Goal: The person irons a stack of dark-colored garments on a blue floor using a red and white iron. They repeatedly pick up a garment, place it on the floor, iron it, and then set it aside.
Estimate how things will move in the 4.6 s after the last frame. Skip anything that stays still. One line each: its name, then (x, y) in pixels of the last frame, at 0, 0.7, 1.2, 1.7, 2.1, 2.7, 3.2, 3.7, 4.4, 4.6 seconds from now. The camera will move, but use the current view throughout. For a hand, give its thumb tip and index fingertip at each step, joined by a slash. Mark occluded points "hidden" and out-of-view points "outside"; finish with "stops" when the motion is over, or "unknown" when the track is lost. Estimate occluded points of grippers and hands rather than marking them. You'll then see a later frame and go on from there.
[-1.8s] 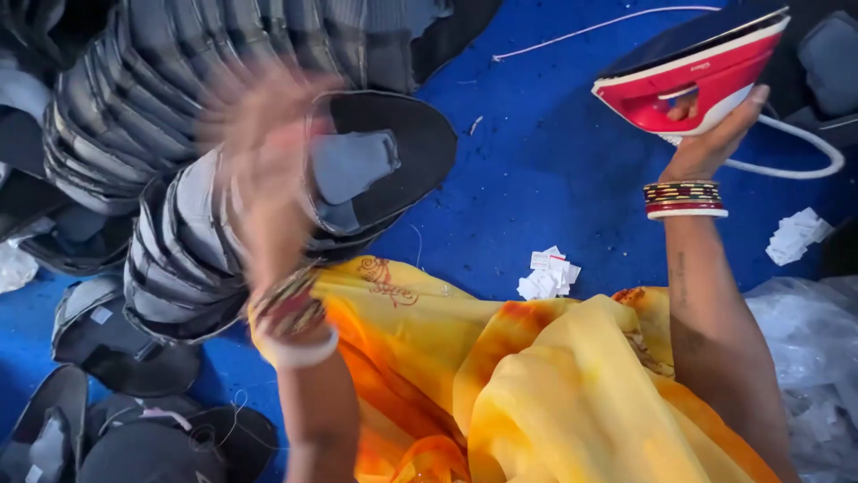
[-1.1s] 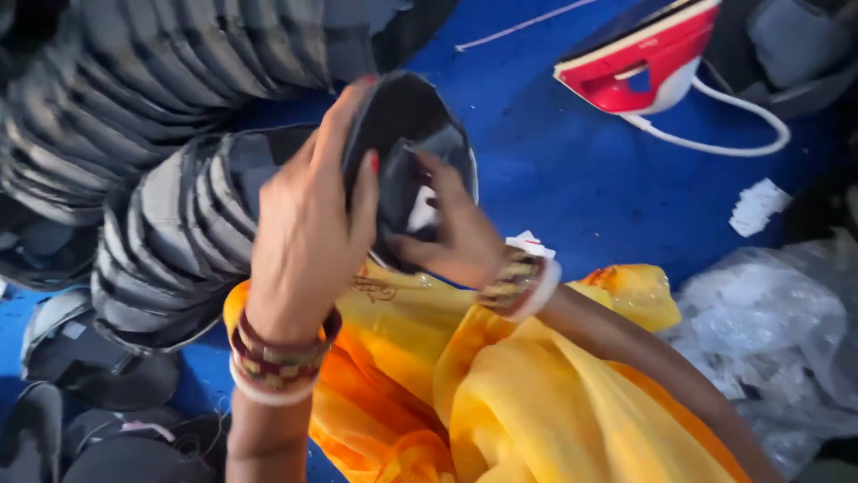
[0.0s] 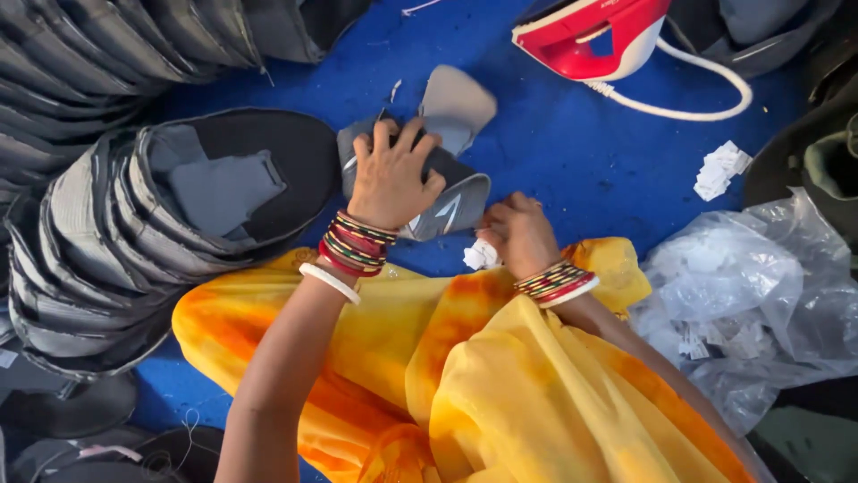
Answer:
red and white iron: (594, 34) (594, 34) (594, 34) (577, 18) (523, 101) (493, 124) (495, 131) (460, 55) (583, 34) (578, 26)
gray and black shoe upper: (418, 168) (416, 181) (417, 174) (419, 175) (416, 177) (414, 185) (416, 187) (410, 187) hidden hidden
gray and black shoe upper: (235, 181) (235, 181) (235, 181) (235, 181) (235, 181) (235, 181) (235, 181) (235, 181) (235, 181) (255, 196)
left hand: (437, 179)/(434, 143) (448, 199)/(453, 135) (459, 193)/(465, 122) (465, 192)/(464, 118) (465, 199)/(462, 126) (451, 197)/(455, 171) (451, 195)/(455, 175) (436, 219)/(450, 171) (294, 161)/(253, 107) (269, 167)/(244, 128)
right hand: (481, 237)/(488, 226) (476, 120)/(456, 109) (476, 112)/(482, 92) (581, 44)/(598, 7) (479, 113)/(524, 96) (453, 124)/(495, 107) (459, 132)/(496, 113) (433, 42)/(479, 18) (662, 55)/(635, 14) (666, 101)/(656, 100)

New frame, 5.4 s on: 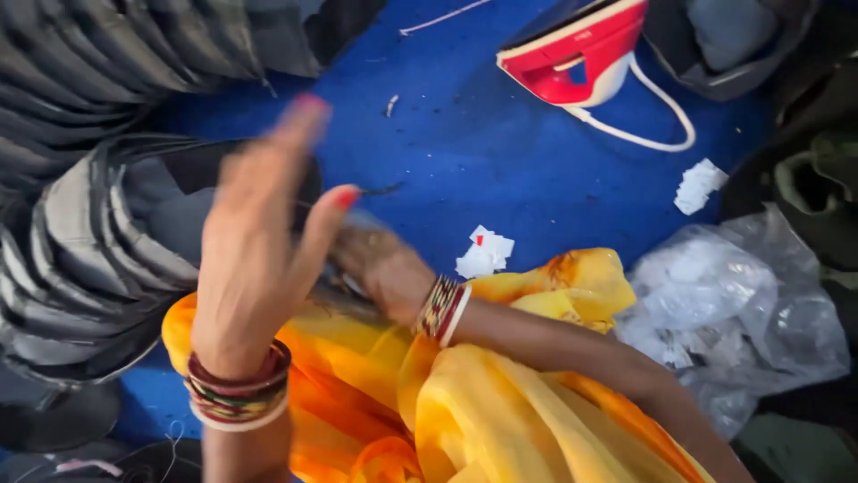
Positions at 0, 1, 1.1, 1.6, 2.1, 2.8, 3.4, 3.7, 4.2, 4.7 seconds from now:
red and white iron: (576, 54) (576, 54) (576, 54) (576, 54) (576, 54) (576, 54) (576, 54) (576, 54) (547, 89) (510, 122)
gray and black shoe upper: (328, 262) (432, 181) (430, 182) (429, 182) (429, 178) (406, 191) (407, 196) (410, 192) (412, 197) (409, 206)
small white label: hidden hidden hidden (686, 362) (692, 350) (474, 142) (469, 139) (475, 135) (477, 139) (473, 147)
left hand: (349, 195)/(309, 109) (453, 206)/(455, 162) (454, 207)/(456, 162) (453, 207)/(454, 164) (456, 207)/(456, 164) (458, 212)/(448, 155) (464, 213)/(459, 143) (464, 211)/(461, 140) (465, 214)/(463, 145) (463, 218)/(454, 162)
right hand: (363, 276)/(328, 240) (722, 356)/(721, 354) (725, 364)/(729, 355) (690, 359)/(704, 359) (702, 353)/(707, 348) (478, 136)/(470, 132) (467, 132)/(466, 121) (504, 142)/(510, 131) (531, 81)/(564, 78) (474, 117)/(513, 102)

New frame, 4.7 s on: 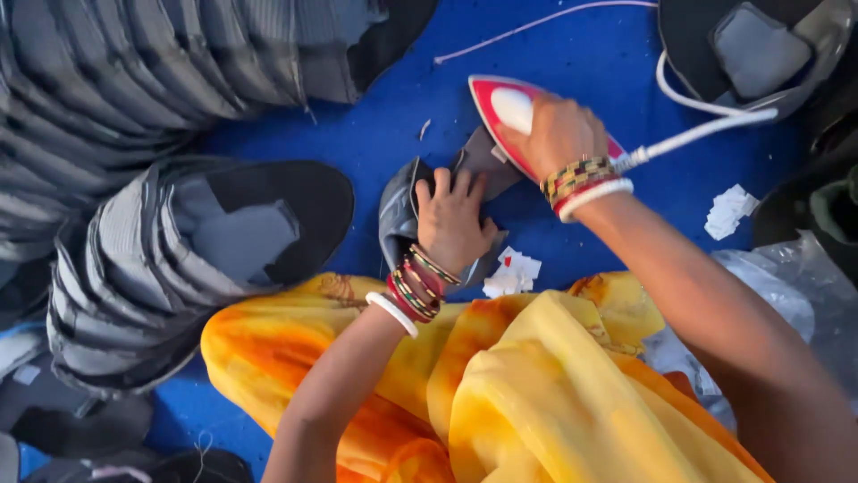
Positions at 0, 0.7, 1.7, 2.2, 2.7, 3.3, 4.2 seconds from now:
red and white iron: (539, 127) (504, 122) (600, 74) (595, 88) stops
gray and black shoe upper: (442, 211) (445, 212) outside hidden hidden hidden hidden
gray and black shoe upper: (257, 225) (257, 225) (257, 225) (288, 215) (350, 150) (361, 245) (413, 212)
left hand: (490, 223)/(481, 168) (491, 219)/(474, 182) outside (305, 186)/(291, 154) (287, 170)/(273, 152) (400, 141)/(375, 93) (438, 231)/(448, 193)
right hand: (500, 124)/(538, 109) (474, 113)/(510, 100) (661, 102)/(638, 81) (680, 135)/(655, 118) (401, 235)/(407, 191) (369, 276)/(359, 226) (520, 245)/(520, 240)

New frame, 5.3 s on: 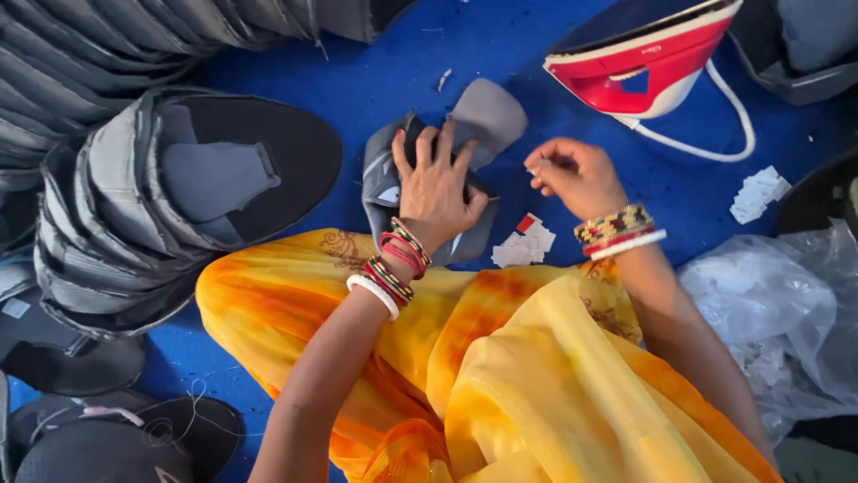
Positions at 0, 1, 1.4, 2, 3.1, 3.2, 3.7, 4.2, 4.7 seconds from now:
red and white iron: (641, 60) (641, 60) (555, 89) (526, 90) (509, 78) (520, 34) (661, 70) (654, 63) (654, 63)
gray and black shoe upper: (239, 170) (239, 170) (239, 170) (239, 170) (239, 170) (239, 170) (239, 170) (269, 166) (385, 156)
small white label: (535, 168) (488, 117) (484, 124) (488, 120) (488, 120) (488, 120) hidden hidden hidden
left hand: (474, 191)/(469, 141) (485, 187)/(480, 120) (484, 193)/(479, 124) (474, 202)/(474, 158) (468, 188)/(421, 109) (443, 160)/(412, 106) (81, 249)/(65, 193) (310, 151)/(299, 125) (358, 168)/(346, 126)
right hand: (537, 167)/(534, 162) (590, 141)/(640, 130) (535, 75)/(575, 70) (493, 73)/(537, 57) (478, 57)/(525, 38) (503, 22)/(552, 8) (734, 93)/(687, 74) (682, 167)/(678, 165) (422, 202)/(433, 119)

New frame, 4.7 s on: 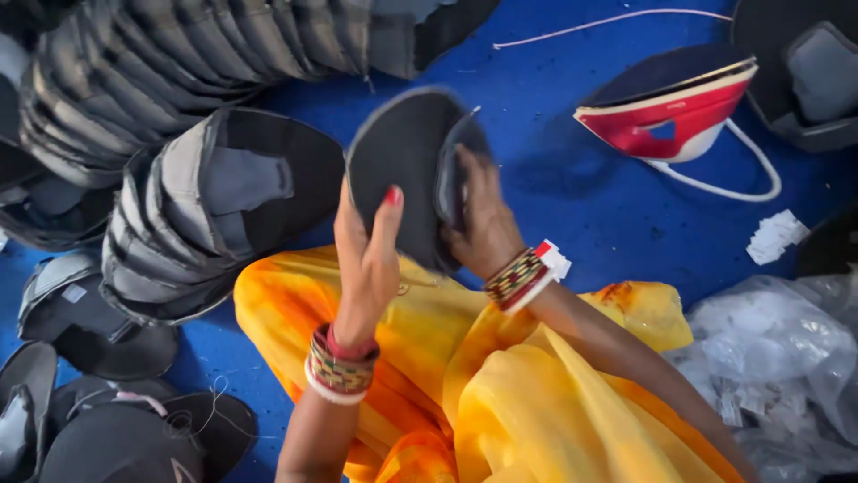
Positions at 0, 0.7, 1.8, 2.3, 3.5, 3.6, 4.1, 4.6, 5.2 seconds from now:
red and white iron: (666, 107) (666, 107) (666, 107) (666, 107) (569, 154) (555, 166) (533, 161) (519, 165) (542, 118)
gray and black shoe upper: (416, 181) (458, 216) (455, 215) (461, 226) (459, 232) (458, 233) (459, 240) stops
small white label: hidden hidden (562, 269) (518, 175) (512, 173) (510, 176) hidden hidden (519, 175)
left hand: (392, 190)/(384, 153) (468, 244)/(487, 205) (473, 241)/(486, 206) (491, 235)/(497, 186) (496, 227)/(504, 174) (497, 232)/(504, 176) (488, 238)/(495, 212) (486, 240)/(487, 219) (496, 270)/(485, 212)
right hand: (445, 226)/(462, 151) (562, 249)/(562, 242) (564, 271)/(560, 264) (522, 180)/(521, 177) (552, 145)/(593, 136) (521, 158)/(562, 144) (506, 156)/(542, 139) (493, 159)/(526, 139) (517, 112)/(561, 92)

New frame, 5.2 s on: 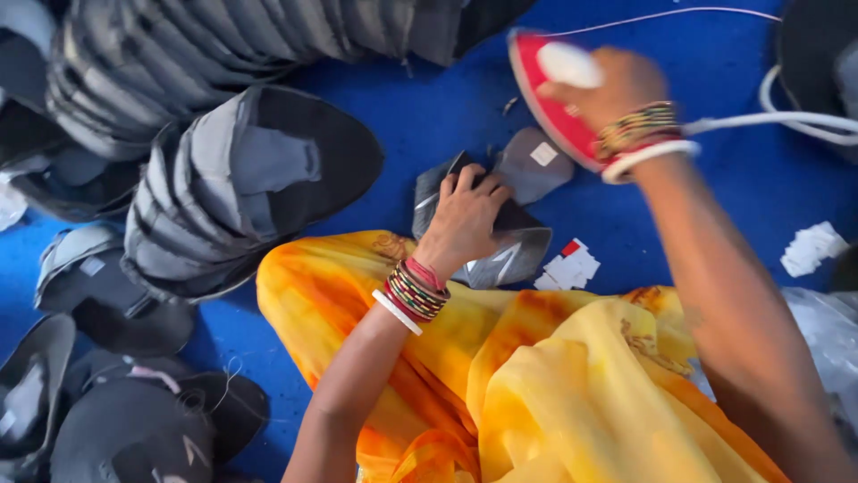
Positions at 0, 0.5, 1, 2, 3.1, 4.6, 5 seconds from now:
red and white iron: (570, 97) (698, 91) (696, 93) (696, 93) (696, 93) (699, 95) (592, 137)
gray and black shoe upper: (302, 158) (302, 158) (316, 163) (523, 177) (503, 187) (502, 200) (499, 210)
small white label: hidden hidden hidden hidden (813, 260) (538, 140) (538, 147)
left hand: (515, 250)/(506, 192) outside (340, 139)/(325, 122) (522, 204)/(543, 161) (521, 213)/(519, 177) (532, 212)/(527, 143) (533, 220)/(529, 146)
right hand: (544, 91)/(590, 73) (771, 125)/(719, 95) (713, 180)/(698, 185) (591, 178)/(581, 142) (829, 264)/(854, 254) (677, 139)/(718, 127) (553, 140)/(600, 121)

